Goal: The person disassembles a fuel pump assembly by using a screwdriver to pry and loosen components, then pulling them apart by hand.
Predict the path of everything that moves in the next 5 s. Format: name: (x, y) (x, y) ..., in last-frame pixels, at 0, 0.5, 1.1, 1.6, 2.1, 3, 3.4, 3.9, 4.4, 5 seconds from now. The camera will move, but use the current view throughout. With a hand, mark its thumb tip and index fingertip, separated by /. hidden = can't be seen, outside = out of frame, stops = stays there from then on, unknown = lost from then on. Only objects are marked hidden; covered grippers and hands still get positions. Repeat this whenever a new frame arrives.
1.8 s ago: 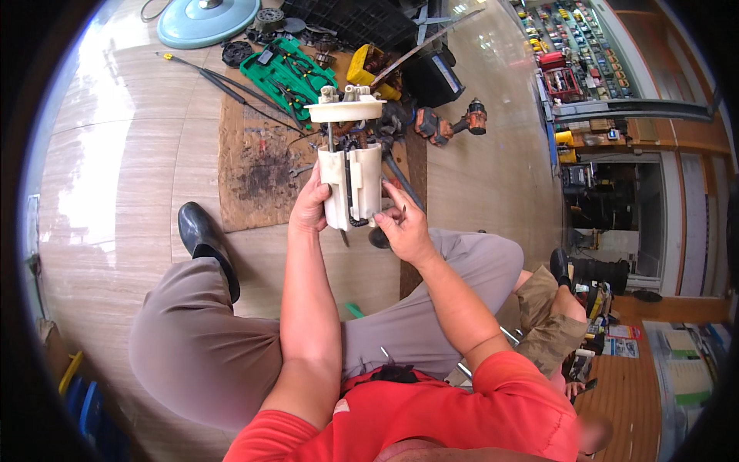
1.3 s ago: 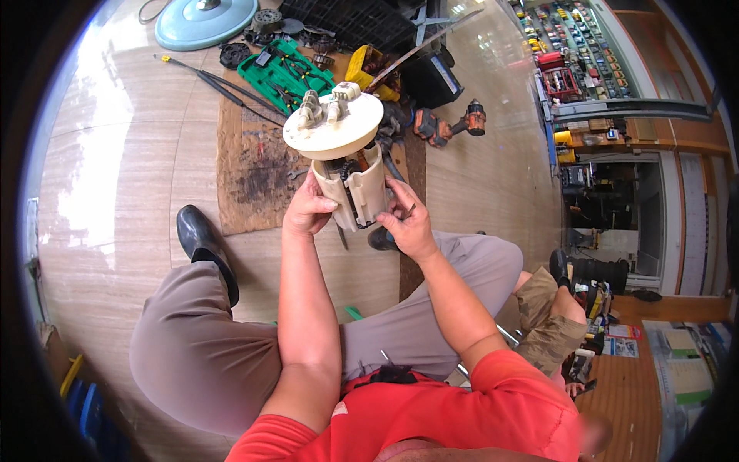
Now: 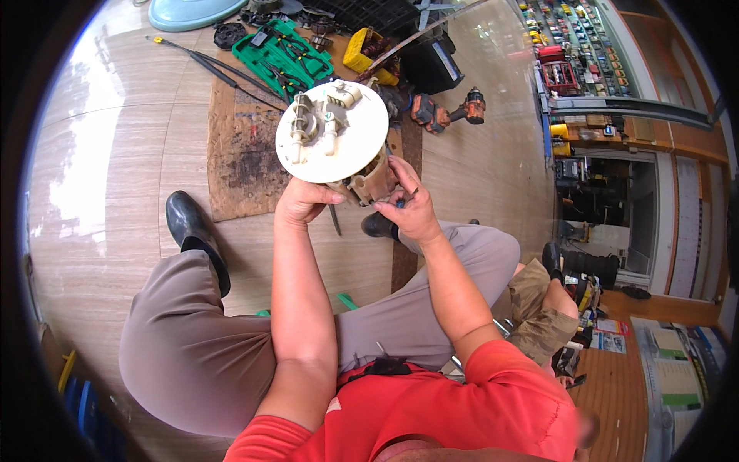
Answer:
white plastic fuel pump assembly: (341, 143) (330, 143) (330, 150) (324, 157) (314, 155) (312, 166) (334, 174) (316, 172) (310, 193) (277, 177)
blue-handled screwdriver: (405, 200) (403, 207) (390, 212) (400, 221) (387, 240) (387, 214) (368, 200) (378, 214) (354, 215) (323, 196)
left hand: (339, 203)/(338, 147) (323, 169)/(331, 140) (304, 151)/(330, 142) (289, 160)/(326, 143) (288, 162)/(317, 146) (299, 170)/(311, 165) (325, 176)/(320, 165) (306, 176)/(302, 168) (292, 184)/(306, 188) (234, 177)/(235, 177)
right hand: (378, 206)/(389, 158) (380, 207)/(381, 162) (370, 210)/(369, 165) (398, 178)/(388, 166) (381, 202)/(368, 207) (380, 226)/(363, 203) (370, 215)/(362, 189) (393, 224)/(369, 207) (361, 229)/(347, 208) (337, 218)/(327, 193)

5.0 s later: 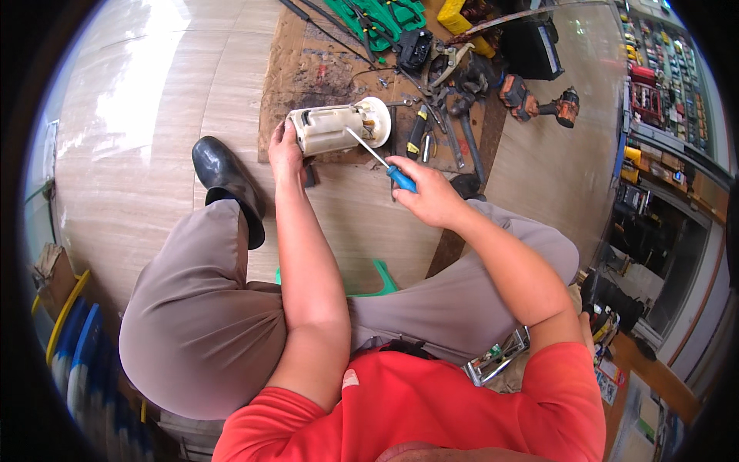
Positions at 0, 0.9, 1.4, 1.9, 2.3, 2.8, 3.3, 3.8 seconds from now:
white plastic fuel pump assembly: (338, 127) (357, 128) (366, 130) (366, 129) (371, 129) (366, 128) stops
blue-handled screwdriver: (387, 165) (391, 152) (399, 151) (395, 156) (404, 135) (399, 157) (393, 158) (384, 163)
left hand: (288, 119)/(290, 118) (340, 149)/(319, 101) (359, 152)/(331, 106) (355, 148)/(329, 105) (360, 152)/(337, 106) (352, 151)/(333, 104) stops
right hand: (397, 194)/(391, 162) (406, 170)/(396, 147) (415, 165)/(405, 147) (406, 169)/(405, 156) (413, 153)/(412, 139) (412, 168)/(405, 154) (402, 171)/(402, 163) (393, 172)/(391, 170)

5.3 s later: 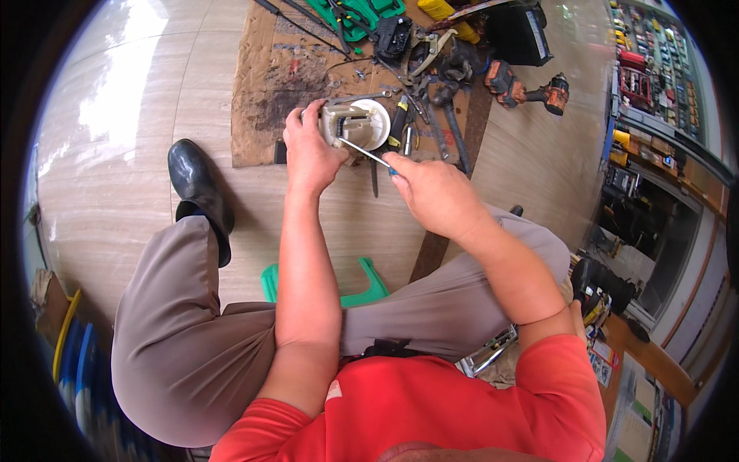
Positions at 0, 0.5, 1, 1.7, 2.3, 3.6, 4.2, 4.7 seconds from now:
white plastic fuel pump assembly: (353, 125) (354, 122) (350, 124) (344, 122) (344, 119) (332, 133) (310, 139) (326, 102)
blue-handled screwdriver: (379, 161) (369, 152) (384, 160) (363, 161) (362, 152) (388, 141) (387, 136) (439, 92)
left hand: (340, 152)/(321, 101) (346, 145)/(314, 101) (337, 148)/(313, 101) (330, 143)/(299, 103) (332, 141)/(298, 102) (306, 159)/(289, 107) (283, 139)/(262, 135) (266, 136)/(285, 115)
right hand: (399, 180)/(392, 160) (386, 178)/(383, 156) (402, 176)/(392, 157) (380, 183)/(375, 161) (376, 174)/(373, 150) (405, 163)/(396, 141) (405, 159)/(399, 140) (441, 130)/(444, 95)

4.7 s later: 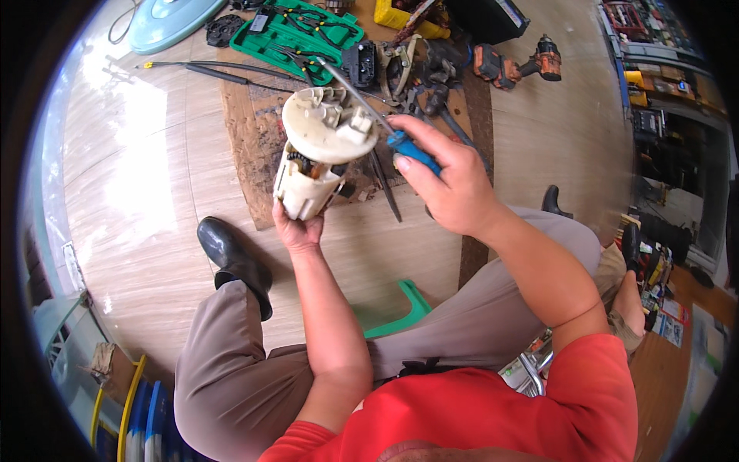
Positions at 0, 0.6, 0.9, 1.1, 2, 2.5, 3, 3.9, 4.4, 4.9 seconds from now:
white plastic fuel pump assembly: (319, 152) (334, 149) (330, 152) (328, 153) (365, 150) (361, 146) (359, 144) (356, 151) (362, 145) (359, 144)
blue-handled screwdriver: (387, 127) (403, 127) (400, 128) (398, 128) (430, 145) (439, 175) (431, 177) (425, 188) (424, 181) (427, 182)
left hand: (273, 200)/(287, 174) (295, 189)/(324, 158) (292, 189)/(331, 157) (295, 188)/(338, 158) (306, 194)/(318, 158) (310, 199)/(294, 156) (303, 199)/(285, 159) (292, 189)/(296, 153) (304, 192)/(298, 155) (305, 198)/(289, 156)
right hand: (402, 164)/(394, 127) (413, 163)/(408, 128) (411, 164)/(406, 129) (408, 164)/(402, 130) (441, 118)/(411, 117) (427, 132)/(410, 127) (414, 142)/(404, 135) (413, 142)/(395, 154) (414, 135)/(399, 154) (423, 131)/(395, 153)

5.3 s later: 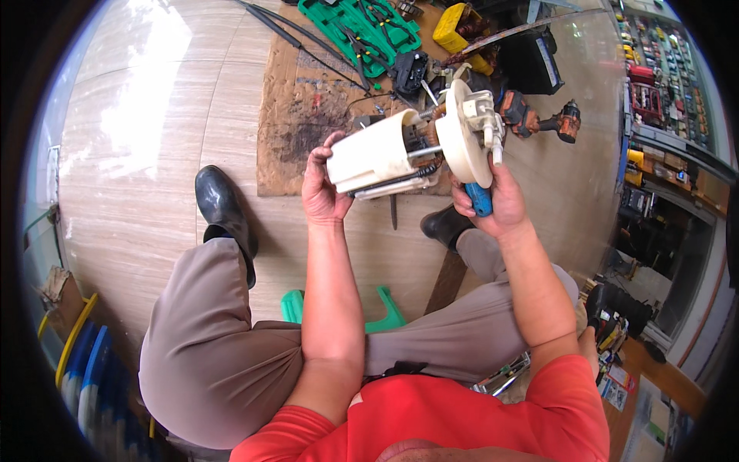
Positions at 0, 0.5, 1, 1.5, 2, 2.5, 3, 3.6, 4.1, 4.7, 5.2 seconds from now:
white plastic fuel pump assembly: (413, 147) (446, 156) (473, 174) (489, 175) (453, 166) (425, 165) (429, 179) (434, 189) (434, 187) (416, 189) (414, 189)
blue-handled screwdriver: (477, 194) (503, 202) (407, 120) (428, 109) (514, 182) (479, 135) (476, 136) (472, 143) (472, 140) (461, 145) (458, 147)
left hand: (312, 167)/(327, 146) (396, 180)/(398, 138) (440, 188)/(432, 132) (468, 184)/(461, 151) (442, 167)/(437, 141) (419, 160)/(414, 158) (421, 159)/(421, 162) (412, 152)/(425, 166) (407, 153)/(423, 160) (401, 168)/(416, 167) (403, 174)/(413, 162)
right hand: (495, 150)/(456, 159) (522, 149)/(482, 140) (534, 186)/(502, 140) (550, 194)/(513, 136) (509, 153)/(488, 121) (454, 162)/(471, 132) (453, 137)/(463, 130) (458, 128)/(456, 138) (451, 136)/(451, 143) (436, 159)/(441, 135) (432, 170)/(436, 138)

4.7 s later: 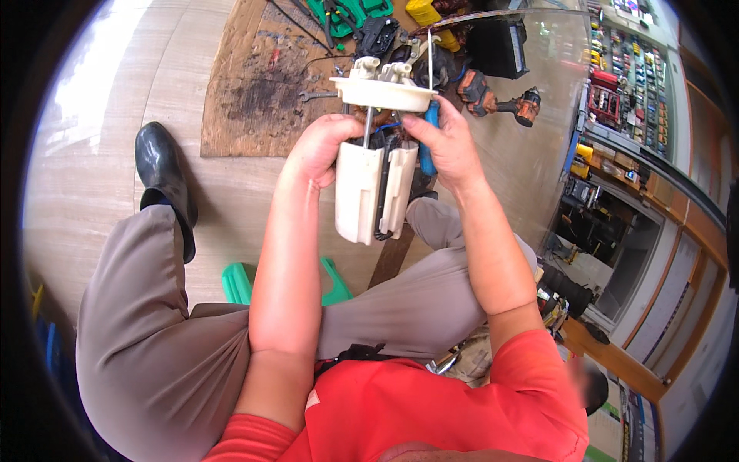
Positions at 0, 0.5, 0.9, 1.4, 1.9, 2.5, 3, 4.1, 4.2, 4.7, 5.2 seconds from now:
white plastic fuel pump assembly: (376, 150) (376, 150) (384, 141) (372, 141) (364, 131) (367, 133) (359, 130) (374, 129) (375, 120) (394, 133) (422, 165)
blue-handled screwdriver: (431, 109) (427, 109) (432, 96) (425, 115) (416, 121) (416, 101) (424, 107) (428, 106) (431, 110) (447, 155) (497, 195)
left hand: (363, 127)/(378, 127) (365, 133)/(376, 122) (380, 136)/(383, 124) (363, 134)/(369, 119) (357, 134)/(352, 102) (347, 133)/(349, 105) (323, 115)/(339, 93) (362, 153)/(358, 104) (368, 143)/(362, 95) (381, 158)/(380, 105) (370, 124)/(399, 100)
right hand: (404, 119)/(408, 97) (399, 130)/(404, 99) (398, 132)/(409, 99) (393, 132)/(409, 99) (390, 138)/(397, 101) (389, 139)/(398, 107) (393, 138)/(403, 103) (407, 132)/(413, 98) (412, 148)/(414, 99) (428, 192)/(427, 109) (502, 207)/(469, 167)

